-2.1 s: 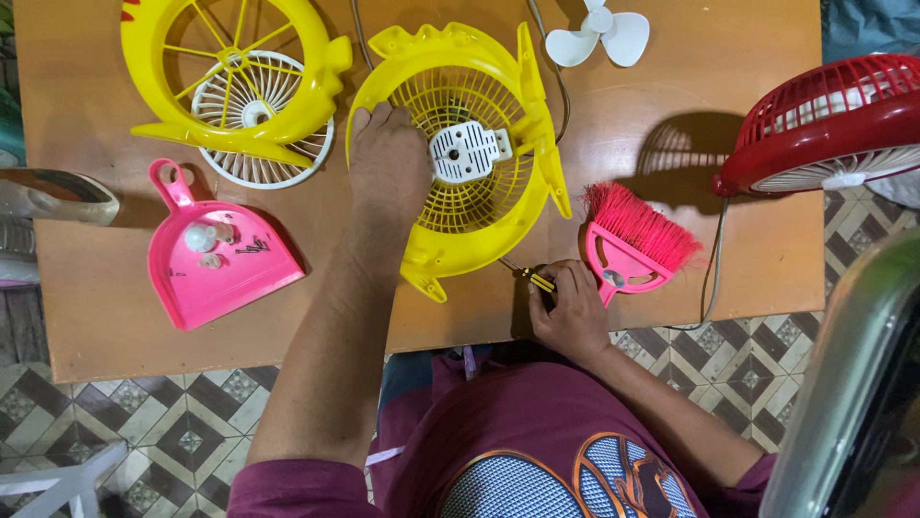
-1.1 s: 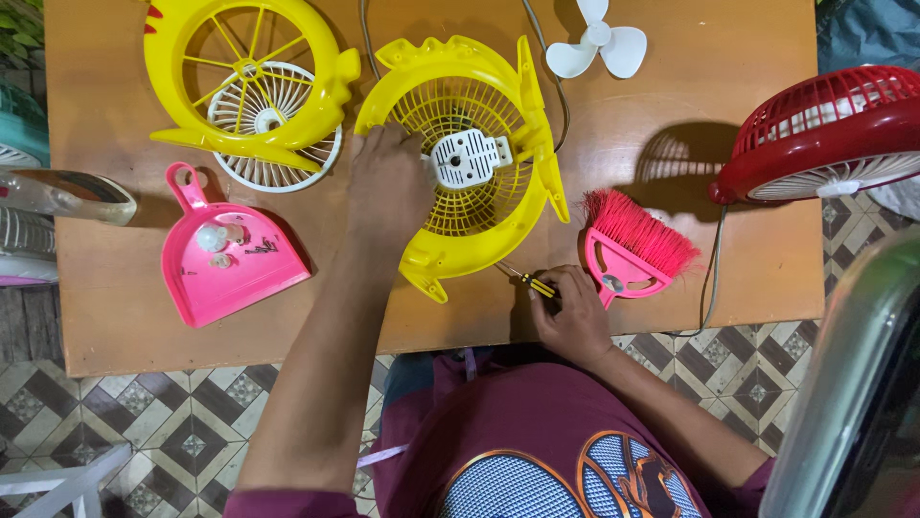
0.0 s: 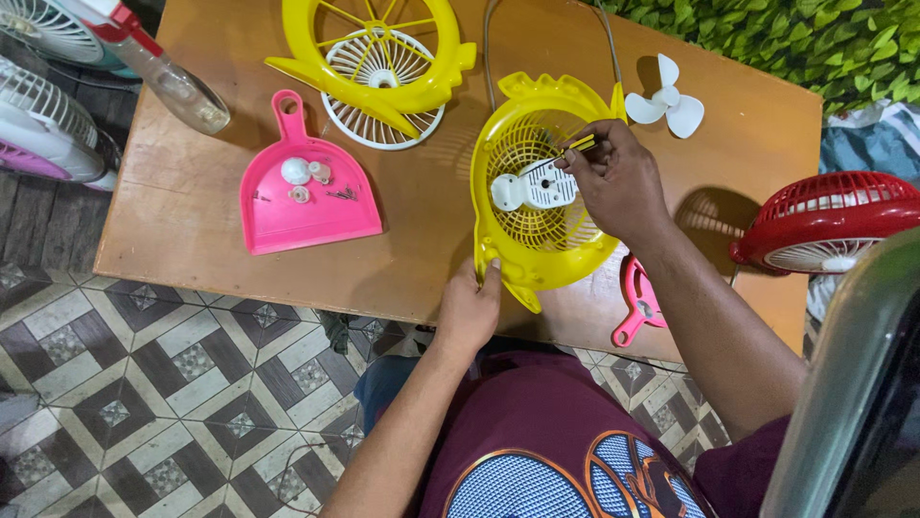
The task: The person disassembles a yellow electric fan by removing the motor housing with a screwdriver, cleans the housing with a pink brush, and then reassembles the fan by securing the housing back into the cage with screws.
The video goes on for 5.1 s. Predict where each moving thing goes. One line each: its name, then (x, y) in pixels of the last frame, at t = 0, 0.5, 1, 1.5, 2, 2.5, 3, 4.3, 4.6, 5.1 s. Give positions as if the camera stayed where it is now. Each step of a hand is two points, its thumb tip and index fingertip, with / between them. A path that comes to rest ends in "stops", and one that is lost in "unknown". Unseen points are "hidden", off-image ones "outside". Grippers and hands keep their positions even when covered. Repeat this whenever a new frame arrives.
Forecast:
yellow and black screwdriver: (561, 152) (553, 156) (554, 157) (544, 169) hidden hidden hidden hidden hidden (663, 265)
left hand: (496, 261)/(494, 270) (497, 262)/(495, 272) (499, 262)/(495, 279) (497, 263)/(494, 273) (499, 264)/(490, 274) (498, 265)/(489, 275) (498, 266)/(486, 275) (494, 263)/(483, 271) (486, 264)/(478, 278) (269, 223)/(265, 206)
right hand: (572, 156)/(580, 140) (562, 156)/(568, 141) (559, 159)/(569, 138) (549, 172)/(563, 152) (524, 161)/(525, 133) (545, 156)/(555, 131) (539, 156)/(546, 104) (535, 165)/(540, 120) (573, 157)/(589, 104) (690, 263)/(678, 240)

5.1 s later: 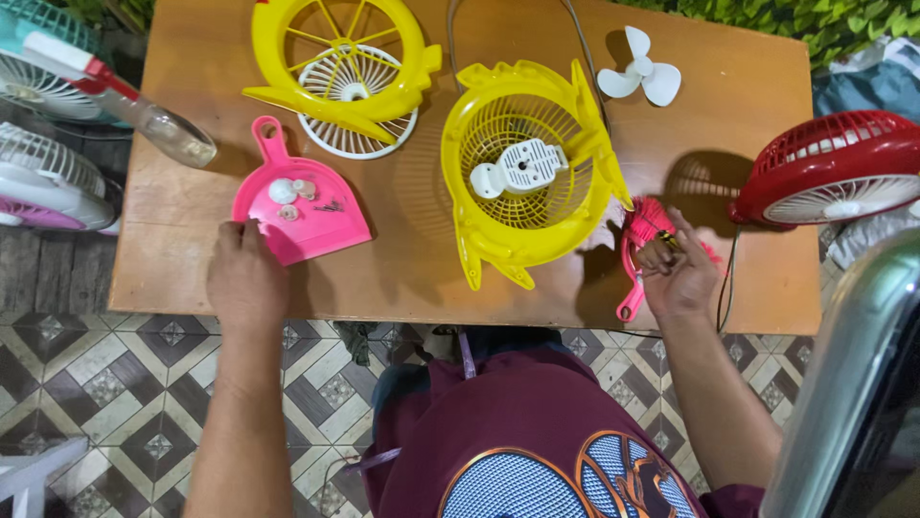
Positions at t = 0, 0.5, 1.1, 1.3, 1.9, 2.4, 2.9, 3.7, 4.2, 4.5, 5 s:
yellow and black screwdriver: (658, 239) (644, 241) (693, 225) (689, 222) (688, 239) (684, 239) (684, 240) (677, 239) stops
left hand: (261, 245)/(255, 229) (267, 231)/(255, 224) (438, 225)/(429, 224) (474, 204)/(472, 190) (486, 178)/(483, 177) (488, 180)/(486, 177) (490, 181)/(485, 174) (490, 188)/(486, 181) stops
right hand: (685, 233)/(672, 211) (668, 246)/(655, 221) (718, 226)/(717, 202) (714, 226)/(711, 203) (717, 244)/(718, 222) (712, 245)/(712, 223) (711, 244)/(711, 220) stops

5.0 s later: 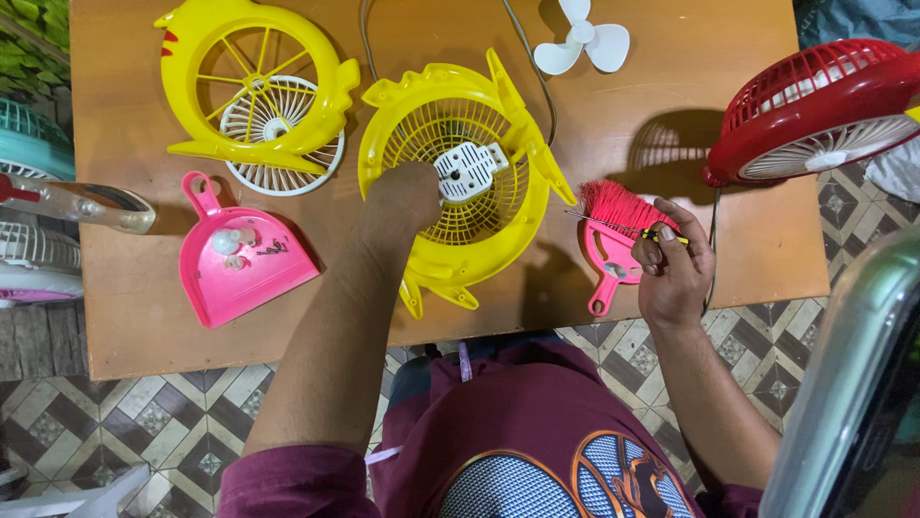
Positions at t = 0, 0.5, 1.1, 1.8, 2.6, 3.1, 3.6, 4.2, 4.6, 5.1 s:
yellow and black screwdriver: (632, 230) (631, 229) (635, 229) (627, 230) (627, 230) (626, 230) (604, 137) (515, 136) (516, 138) (518, 143)
left hand: (430, 209)/(424, 196) (428, 210)/(427, 195) (444, 187)/(428, 178) (433, 184)/(426, 174) (429, 205)/(437, 199) (424, 208)/(431, 196) (427, 218)/(427, 208) (431, 194)/(433, 194) (432, 199)/(431, 199) (432, 191)/(431, 174)
right hand: (667, 232)/(661, 206) (665, 233)/(658, 206) (668, 232)/(659, 206) (659, 231)/(647, 208) (659, 232)/(649, 210) (656, 233)/(645, 211) (617, 148)/(613, 127) (537, 141)/(528, 124) stops

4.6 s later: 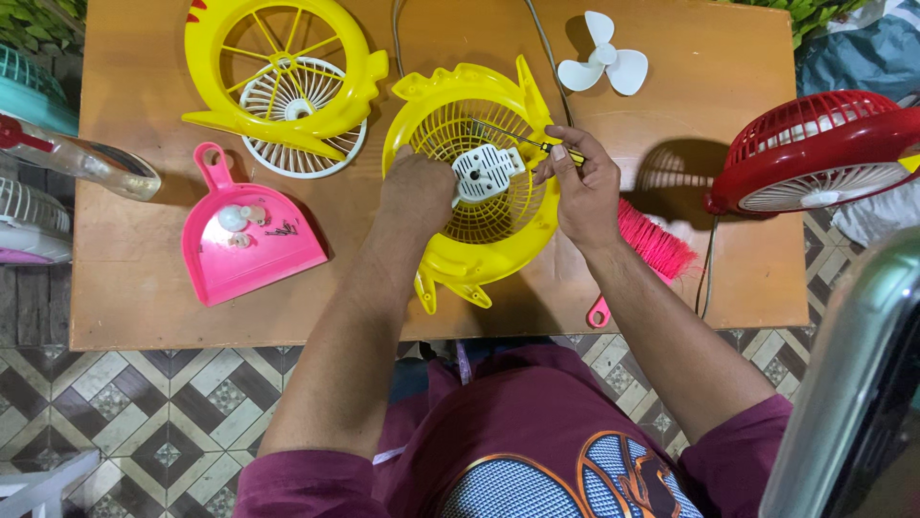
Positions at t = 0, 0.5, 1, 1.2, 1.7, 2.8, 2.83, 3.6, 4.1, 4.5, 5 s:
yellow and black screwdriver: (536, 144) (538, 149) (477, 201) (473, 202) (467, 198) (445, 212) (444, 211) (419, 226) (419, 223) (423, 221) (429, 211)
left hand: (442, 195)/(441, 195) (448, 187)/(448, 169) (419, 243)/(421, 240) (420, 239)/(424, 239) (417, 237)/(422, 241) (422, 235)/(425, 242) (422, 236)/(425, 242) (422, 237)/(425, 243) (423, 237)/(421, 242) (400, 211)/(367, 188) (404, 213)/(359, 153)
right hand: (555, 151)/(548, 133) (559, 151)/(549, 137) (482, 194)/(477, 176) (477, 192)/(473, 175) (472, 191)/(471, 169) (455, 200)/(430, 144) (452, 204)/(426, 140) (416, 203)/(407, 148) (425, 222)/(387, 167) (427, 209)/(393, 160) (438, 201)/(427, 142)

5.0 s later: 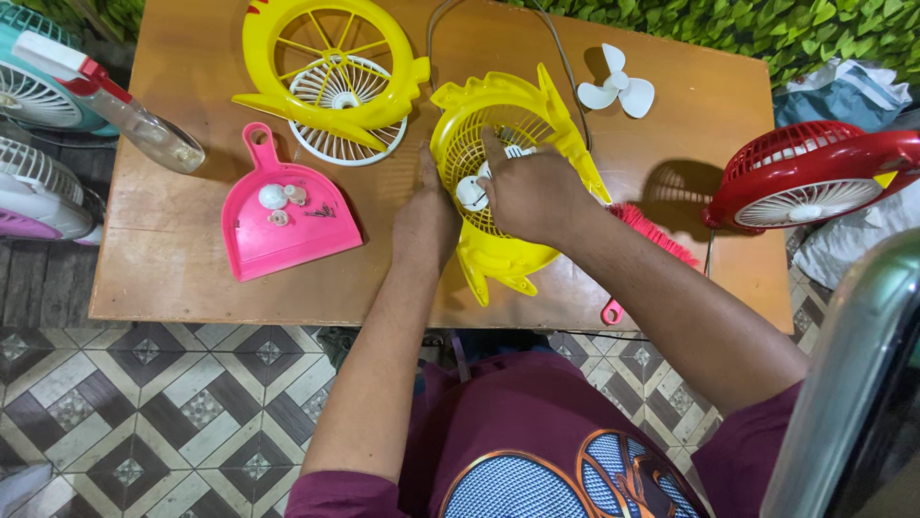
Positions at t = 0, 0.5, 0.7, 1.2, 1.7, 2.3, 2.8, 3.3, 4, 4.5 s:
yellow and black screwdriver: (482, 197) (487, 193) (494, 190) (639, 204) (630, 214) (625, 220) (662, 177) (628, 167) (670, 191) (676, 177)
left hand: (447, 204)/(411, 144) (453, 194)/(417, 155) (445, 225)/(419, 195) (293, 252)/(281, 243) (341, 236)/(323, 197) (346, 243)/(322, 214) (326, 265)/(318, 272) (407, 309)/(400, 322) (517, 162)/(517, 150) (509, 167)/(509, 161)
right hand: (492, 187)/(486, 134) (489, 174)/(501, 141) (502, 171)/(512, 137) (661, 204)/(643, 195) (650, 216)/(629, 207) (644, 223)/(623, 213) (670, 193)/(662, 187) (633, 180)/(632, 162) (684, 207)/(677, 190) (686, 187)/(679, 172)

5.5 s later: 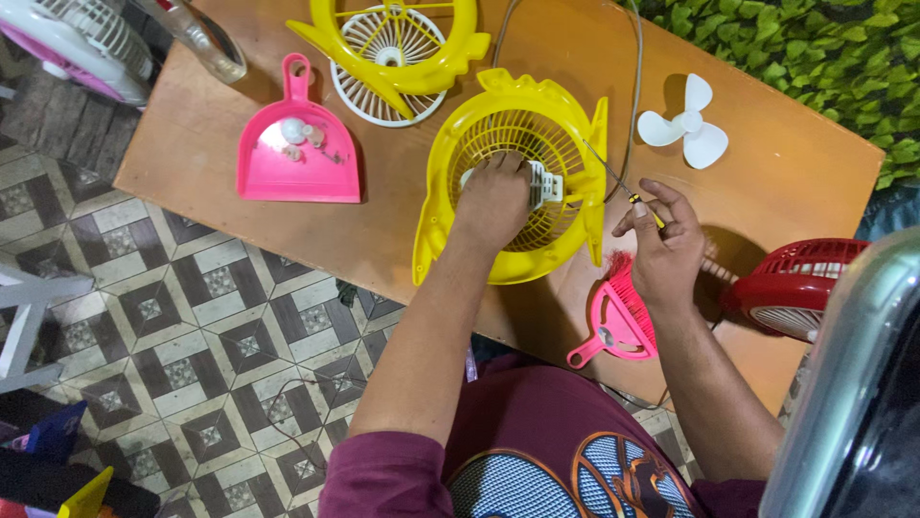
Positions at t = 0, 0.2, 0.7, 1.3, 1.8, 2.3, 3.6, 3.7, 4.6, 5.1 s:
yellow fan rear cage with white motor housing: (513, 180) (512, 183) (515, 190) (505, 194) stops
yellow and black screwdriver: (630, 194) (629, 197) (590, 176) (554, 164) (544, 163) (538, 168) hidden hidden hidden hidden
left hand: (519, 193)/(522, 179) (521, 206)/(515, 193) (462, 198)/(417, 163) (445, 216)/(427, 202) (445, 217)/(429, 205) (446, 218)/(427, 207) stops
right hand: (637, 205)/(645, 183) (635, 213)/(641, 190) (598, 178)/(601, 168) (557, 163)/(561, 148) (547, 163)/(553, 145) (537, 175)/(545, 142) (519, 169)/(507, 126) (523, 174)/(523, 127) (510, 167)/(505, 130) (510, 160)/(518, 141)

